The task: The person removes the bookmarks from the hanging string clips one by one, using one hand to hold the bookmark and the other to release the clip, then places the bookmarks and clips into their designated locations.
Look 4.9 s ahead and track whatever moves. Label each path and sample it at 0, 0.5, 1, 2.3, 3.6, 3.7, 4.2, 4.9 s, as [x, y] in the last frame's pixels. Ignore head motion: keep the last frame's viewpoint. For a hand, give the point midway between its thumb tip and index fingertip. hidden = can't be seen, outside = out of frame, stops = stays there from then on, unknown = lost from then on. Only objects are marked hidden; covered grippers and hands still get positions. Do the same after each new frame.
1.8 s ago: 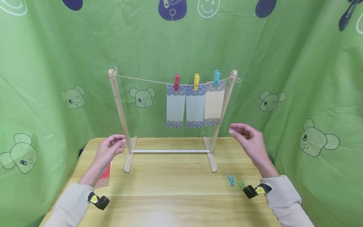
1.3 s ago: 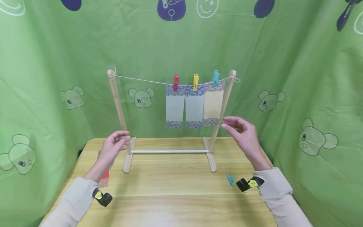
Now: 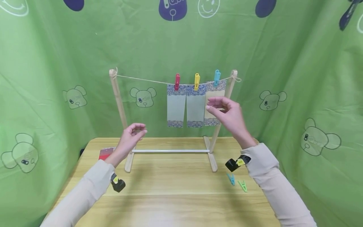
left hand: [155, 128] [161, 129] [164, 128] [172, 125] [175, 122] [175, 122] [176, 123] [178, 124]
right hand: [217, 104] [211, 97] [206, 94] [196, 86] [190, 81] [189, 80] [187, 79] [186, 77]

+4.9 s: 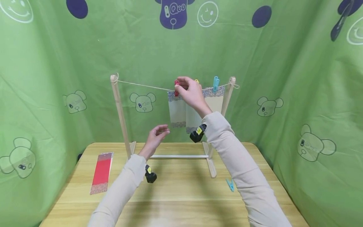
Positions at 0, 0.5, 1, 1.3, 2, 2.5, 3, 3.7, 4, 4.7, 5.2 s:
red clothespin: [177, 88] [177, 88] [177, 88] [177, 88] [178, 88] [177, 87] [177, 86] [179, 82] [180, 83] [182, 86] [187, 86]
pale green bookmark with blue patterned ends: [178, 111] [178, 111] [178, 111] [175, 114] [174, 114] [173, 113] stops
right hand: [185, 83] [186, 83] [186, 83] [187, 83] [188, 82] [188, 82] [187, 82] [190, 78] [192, 78] [193, 80] [197, 79]

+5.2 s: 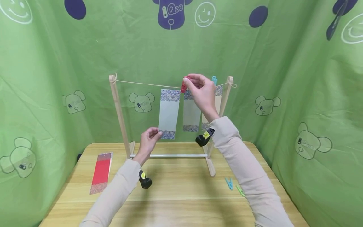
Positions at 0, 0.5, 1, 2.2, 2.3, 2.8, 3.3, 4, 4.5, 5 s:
red clothespin: [184, 85] [187, 87] [189, 89] [200, 97] [201, 98] [203, 101] [208, 106] [215, 114] [218, 118] [221, 124]
pale green bookmark with blue patterned ends: [169, 114] [168, 114] [165, 115] [162, 116] [161, 116] [158, 116] [158, 118] [153, 122] [150, 123] [148, 128]
left hand: [170, 131] [169, 132] [168, 132] [164, 135] [164, 135] [162, 136] [161, 138] [157, 142] [153, 144] [150, 148]
right hand: [195, 79] [197, 81] [200, 83] [209, 91] [209, 92] [212, 95] [215, 100] [222, 108] [226, 113] [229, 119]

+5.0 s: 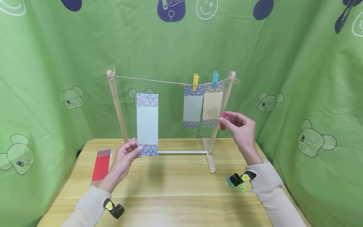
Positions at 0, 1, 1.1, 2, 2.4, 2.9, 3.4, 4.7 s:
red clothespin: [223, 122] [234, 139] [234, 140] [239, 155] [242, 162] [245, 167] [248, 171] [255, 181]
pale green bookmark with blue patterned ends: [147, 125] [133, 133] [132, 134] [118, 144] [114, 149] [111, 156] [107, 161] [102, 166]
left hand: [150, 146] [136, 153] [135, 154] [122, 165] [119, 170] [116, 175] [113, 179] [103, 181]
right hand: [231, 116] [242, 132] [243, 134] [247, 148] [251, 154] [253, 159] [255, 162] [261, 173]

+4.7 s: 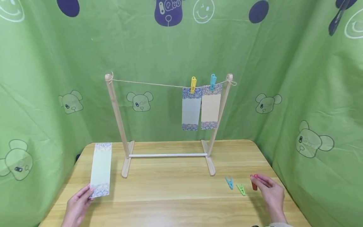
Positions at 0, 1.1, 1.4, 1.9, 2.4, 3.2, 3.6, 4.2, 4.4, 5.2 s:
red clothespin: [255, 183] [257, 190] [257, 193] [258, 197] [256, 198] [253, 200] stops
pale green bookmark with blue patterned ends: [101, 170] [99, 175] [99, 176] [100, 177] [100, 178] [101, 177] [101, 177] [104, 179] stops
left hand: [102, 185] [100, 189] [101, 190] [101, 191] [101, 191] [102, 194] [103, 194] [102, 193] [103, 191] [108, 179]
right hand: [261, 174] [264, 183] [264, 186] [264, 190] [261, 191] [260, 194] [260, 194] [264, 189] [263, 188] [263, 176]

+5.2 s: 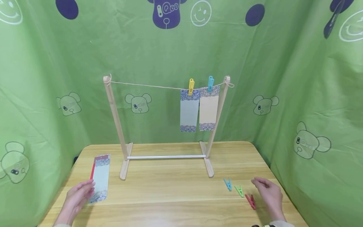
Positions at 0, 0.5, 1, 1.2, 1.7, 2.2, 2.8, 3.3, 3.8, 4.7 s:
left hand: [106, 181] [108, 176] [112, 168] [115, 166] [119, 162] [123, 160] [129, 155] [134, 151] [137, 148] [145, 142]
right hand: [261, 177] [259, 171] [258, 164] [258, 162] [256, 156] [255, 153] [251, 145] [247, 141] [244, 136] [237, 128]

